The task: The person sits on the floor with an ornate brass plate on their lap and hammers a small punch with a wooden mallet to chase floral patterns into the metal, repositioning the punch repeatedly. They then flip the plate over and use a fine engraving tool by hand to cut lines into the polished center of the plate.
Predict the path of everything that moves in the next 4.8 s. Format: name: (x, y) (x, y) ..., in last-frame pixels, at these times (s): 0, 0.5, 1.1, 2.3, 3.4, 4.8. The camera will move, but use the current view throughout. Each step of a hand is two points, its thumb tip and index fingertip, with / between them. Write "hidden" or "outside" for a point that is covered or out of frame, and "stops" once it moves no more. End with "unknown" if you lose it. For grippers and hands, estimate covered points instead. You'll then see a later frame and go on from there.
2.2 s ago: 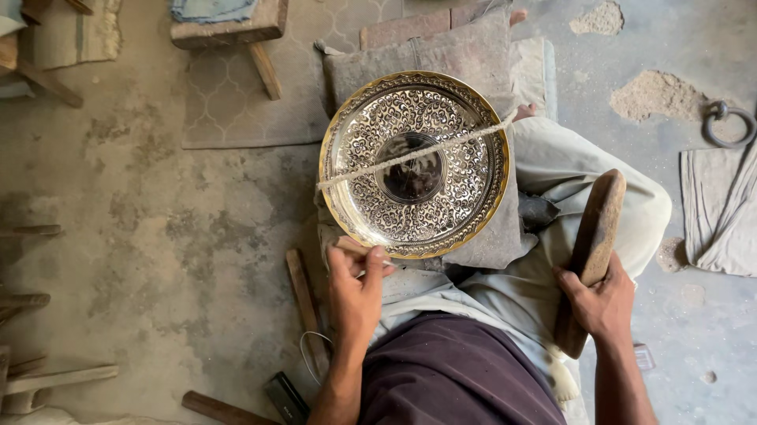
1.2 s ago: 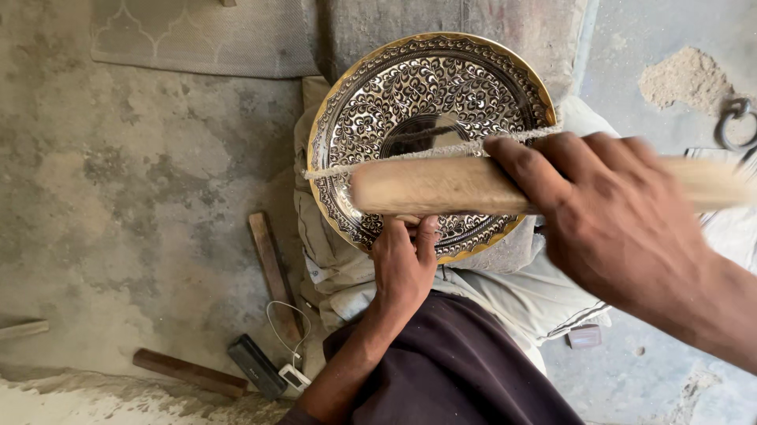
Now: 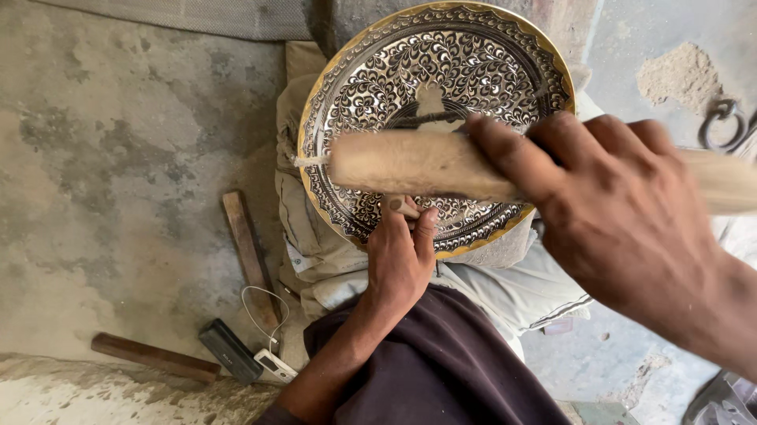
flat wooden mallet: (562, 172) (600, 166) (577, 200) (472, 284) (468, 242) (393, 268)
small engraving punch: (405, 208) hidden hidden (343, 241) hidden hidden
left hand: (436, 210)/(418, 213) (438, 215)/(423, 218) (440, 231)/(424, 223) (383, 260)/(364, 246) (389, 254)/(384, 256) (341, 266)/(333, 262)
right hand: (547, 188)/(492, 133) (561, 190)/(498, 128) (568, 220)/(530, 146) (461, 287)/(412, 225) (444, 254)/(398, 205) (384, 272)/(352, 227)

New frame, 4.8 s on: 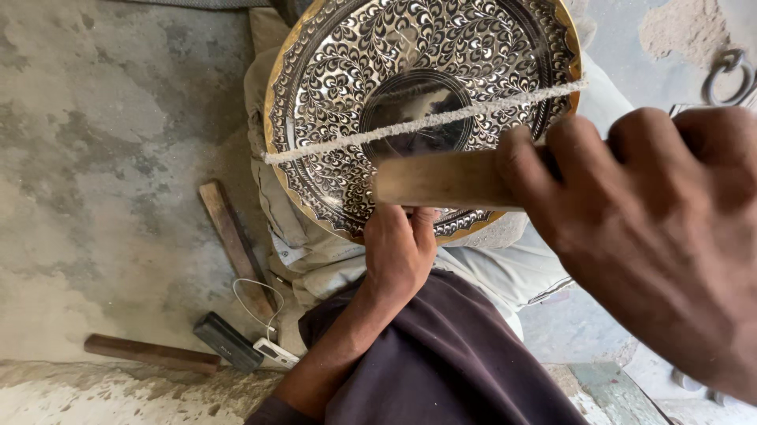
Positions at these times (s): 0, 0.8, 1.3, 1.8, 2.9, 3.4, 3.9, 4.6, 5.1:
flat wooden mallet: (585, 171) (542, 203) (530, 178) (538, 159) (496, 163) (515, 179) (516, 195) (490, 208) (519, 172)
left hand: (428, 205)/(416, 203) (387, 206)/(391, 203) (400, 194)/(389, 195) (402, 199)/(391, 192) (402, 199)/(388, 196) (402, 204)/(392, 196) (393, 209)/(380, 195) (385, 210)/(378, 209) (403, 202)/(388, 193)
right hand: (558, 183)/(518, 121) (508, 204)/(457, 140) (504, 184)/(438, 129) (498, 160)/(442, 116) (515, 178)/(459, 128) (492, 188)/(460, 136) (503, 191)/(442, 153) (499, 208)/(453, 152) (509, 178)/(472, 134)

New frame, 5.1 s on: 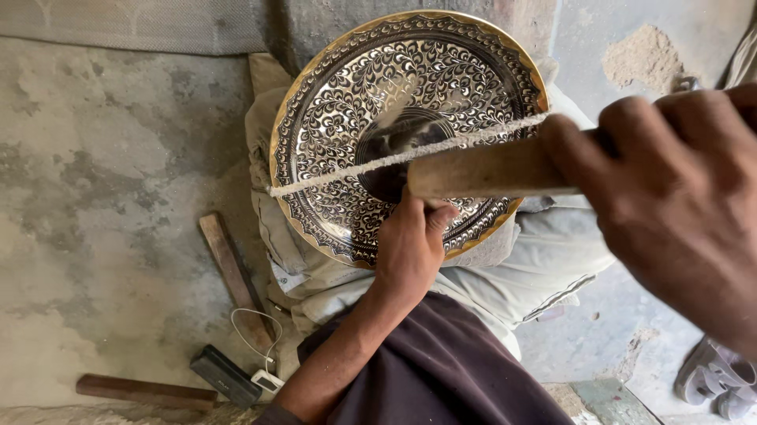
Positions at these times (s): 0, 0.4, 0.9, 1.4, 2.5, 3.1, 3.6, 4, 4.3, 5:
flat wooden mallet: (615, 159) (677, 231) (567, 253) (600, 247) outside outside outside outside outside outside
small engraving punch: hidden (360, 198) (331, 218) (501, 70) (594, 162) (639, 165) (634, 168) (640, 176) stops
white rope: (409, 155) (409, 155) (409, 155) (458, 58) (523, 121) stops
left hand: (459, 206)/(441, 198) (386, 207)/(364, 188) (360, 228)/(337, 207) (512, 109)/(511, 69) (602, 178)/(599, 155) (645, 177)/(643, 152) (640, 185)/(635, 162) (644, 187)/(644, 164) stops
right hand: (600, 167)/(560, 123) (654, 247)/(666, 197) (535, 255)/(564, 240) (566, 250)/(593, 242) (734, 187)/outside outside outside outside outside outside

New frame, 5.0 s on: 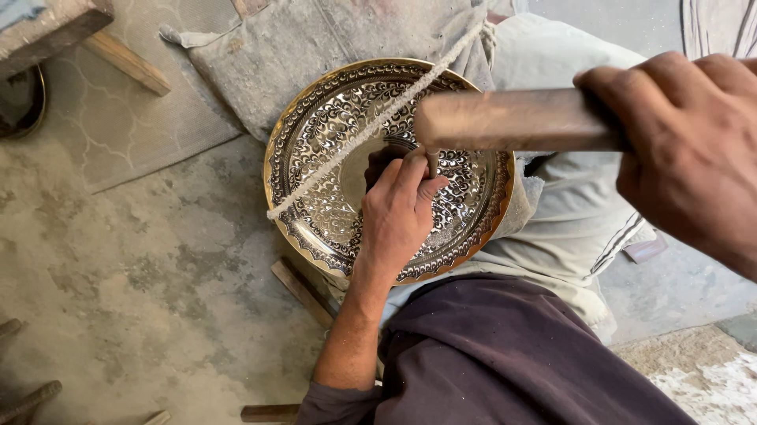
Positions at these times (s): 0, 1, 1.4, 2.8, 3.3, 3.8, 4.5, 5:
ornate round brass plate: (389, 171) (389, 171) (389, 171) (445, 27) (473, 39) (497, 48) (493, 56) outside
flat wooden mallet: (603, 120) (640, 57) outside outside outside outside outside (662, 192)
small engraving punch: (432, 164) (433, 127) (459, 94) outside outside outside (333, 140) (433, 133)
white rope: (378, 122) (378, 122) (378, 122) (378, 122) (378, 122) (378, 122) (467, 47) outside
left hand: (446, 175)/(434, 152) (456, 142)/(434, 136) (488, 106)/(459, 104) outside outside outside (346, 131)/(350, 130) (472, 137)/(447, 126)
right hand: (616, 123)/(602, 77) (618, 72)/(589, 21) (664, 21)/outside outside outside outside outside (607, 179)/(626, 154)

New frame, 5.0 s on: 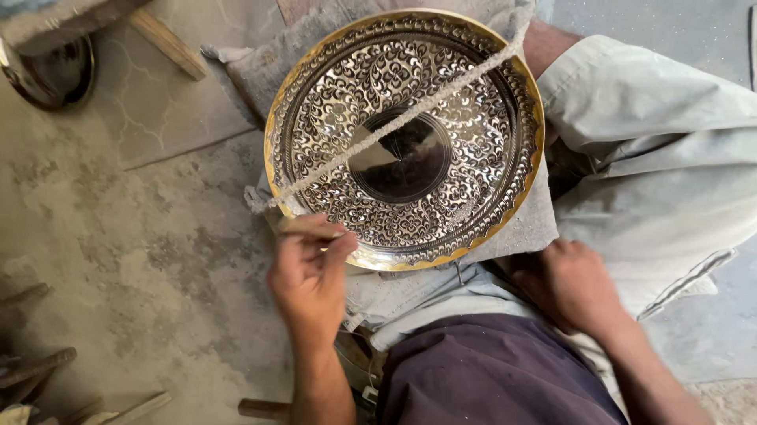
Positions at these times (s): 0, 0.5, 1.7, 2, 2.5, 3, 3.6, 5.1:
flat wooden mallet: (542, 290) (665, 264) (658, 97) (697, 89) (671, 122) (651, 173) outside outside
small engraving punch: (313, 229) (428, 154) (464, 138) (466, 140) (463, 146) (452, 152) (250, 242) (497, 5)
left hand: (349, 234)/(328, 222) (439, 178)/(432, 139) (461, 168)/(465, 122) (459, 169)/(466, 126) (451, 171)/(464, 131) (449, 172)/(465, 127) (279, 229)/(251, 219) (531, 9)/outside
right hand: (512, 264)/(535, 241) (650, 302)/(662, 242) (633, 134)/(674, 56) (640, 140)/(671, 70) (650, 161)/(670, 107) (664, 194)/(664, 153) (717, 188)/(728, 190) outside

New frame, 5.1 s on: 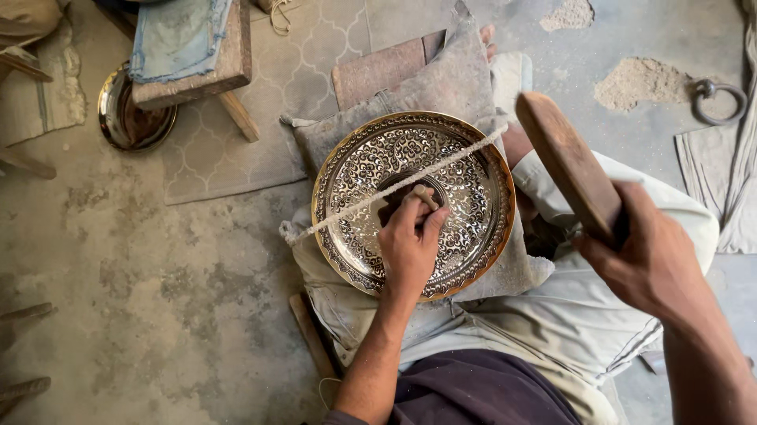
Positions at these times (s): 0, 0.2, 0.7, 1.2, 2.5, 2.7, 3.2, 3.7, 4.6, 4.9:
flat wooden mallet: (597, 207) (579, 143) (559, 159) (553, 176) (547, 238) (548, 231) (544, 255) (565, 268) (541, 296) (548, 307)
small engraving punch: (428, 201) (431, 201) (428, 207) (429, 220) (428, 245) (435, 240) (439, 249) (445, 254) (446, 266) (448, 271)
left hand: (447, 206)/(434, 193) (448, 207)/(436, 196) (445, 218)/(432, 201) (441, 232)/(431, 208) (433, 260)/(431, 233) (432, 261)/(433, 233) (435, 264)/(440, 239) (434, 272)/(440, 248) (423, 278)/(439, 258) (419, 281)/(438, 265)
right hand: (580, 242)/(607, 191) (563, 185)/(582, 128) (569, 173)/(537, 129) (563, 195)/(539, 147) (554, 253)/(549, 215) (550, 254)/(550, 216) (539, 267)/(540, 233) (553, 284)/(564, 257) (540, 313)/(555, 283) (530, 324)/(552, 292)

